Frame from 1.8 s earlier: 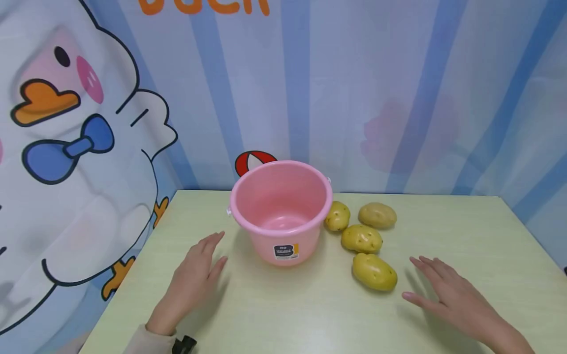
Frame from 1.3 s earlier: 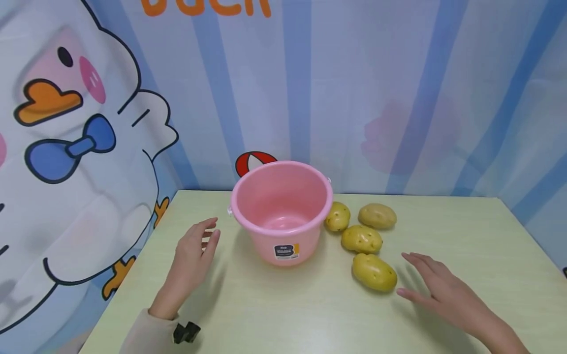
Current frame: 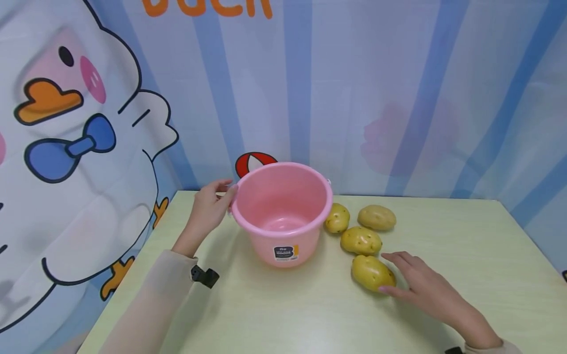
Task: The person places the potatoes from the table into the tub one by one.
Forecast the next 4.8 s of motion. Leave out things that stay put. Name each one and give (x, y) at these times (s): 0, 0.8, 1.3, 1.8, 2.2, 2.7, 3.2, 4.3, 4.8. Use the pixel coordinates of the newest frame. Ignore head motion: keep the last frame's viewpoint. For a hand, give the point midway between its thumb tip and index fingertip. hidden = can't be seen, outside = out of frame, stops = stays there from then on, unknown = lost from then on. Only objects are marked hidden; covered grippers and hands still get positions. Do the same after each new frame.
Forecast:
large yellow potato: (374, 274) (374, 274) (374, 274) (373, 272) (373, 272) (373, 273) (372, 273) (375, 267) (377, 261)

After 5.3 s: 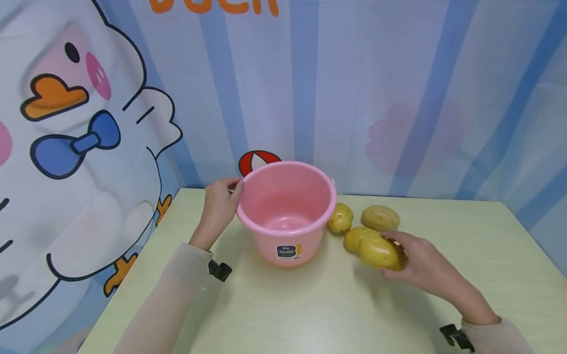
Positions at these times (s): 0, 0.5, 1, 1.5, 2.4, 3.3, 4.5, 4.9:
large yellow potato: (382, 253) (386, 244) (389, 236) (387, 223) (381, 201) (375, 191) (357, 180) (349, 177)
right hand: (371, 247) (375, 239) (377, 232) (377, 219) (370, 199) (363, 190) (348, 180) (340, 178)

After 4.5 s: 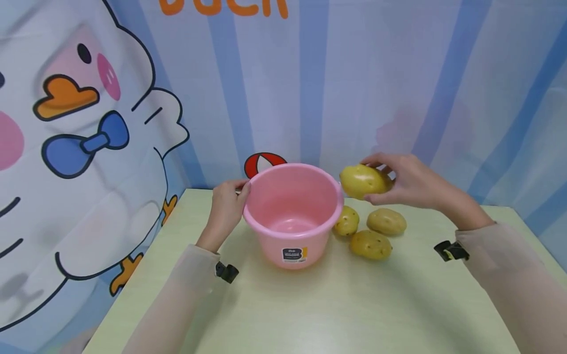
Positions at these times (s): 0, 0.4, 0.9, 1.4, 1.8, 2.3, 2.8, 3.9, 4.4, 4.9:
large yellow potato: (365, 183) (357, 180) (346, 178) (334, 175) (324, 175) (313, 175) (300, 175) (298, 225) stops
right hand: (356, 183) (348, 181) (339, 180) (327, 177) (318, 177) (308, 177) (296, 178) (300, 178) (305, 178) (314, 175)

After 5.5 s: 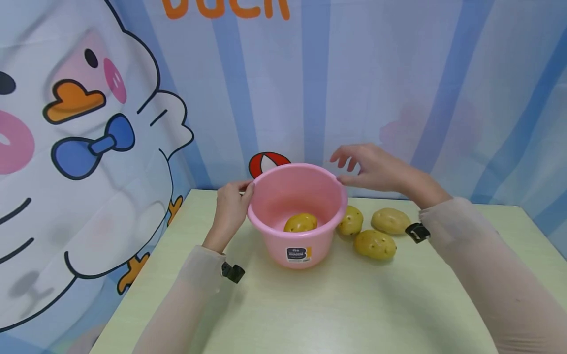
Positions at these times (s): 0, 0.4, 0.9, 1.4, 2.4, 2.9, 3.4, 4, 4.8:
right hand: (330, 174) (339, 176) (352, 187) (362, 197) (368, 216) (364, 227) (360, 233) (358, 237) (356, 240)

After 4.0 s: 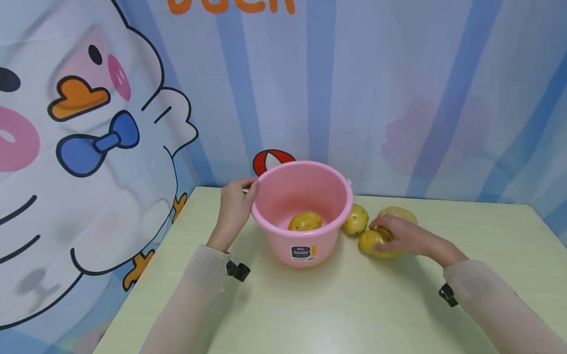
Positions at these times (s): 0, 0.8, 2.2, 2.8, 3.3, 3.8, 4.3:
yellow potato with dark spots: (379, 243) (377, 241) (380, 239) (381, 234) (383, 233) (384, 230) (385, 228)

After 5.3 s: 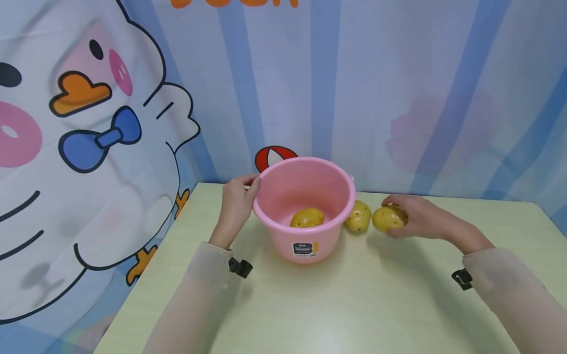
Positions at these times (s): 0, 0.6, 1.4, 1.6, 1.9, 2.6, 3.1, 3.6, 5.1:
yellow potato with dark spots: (391, 219) (392, 214) (394, 207) (394, 205) (394, 199) (390, 184) (380, 179) (364, 176) (328, 187)
right hand: (374, 217) (376, 213) (378, 206) (377, 204) (377, 199) (374, 186) (364, 183) (350, 179) (318, 186)

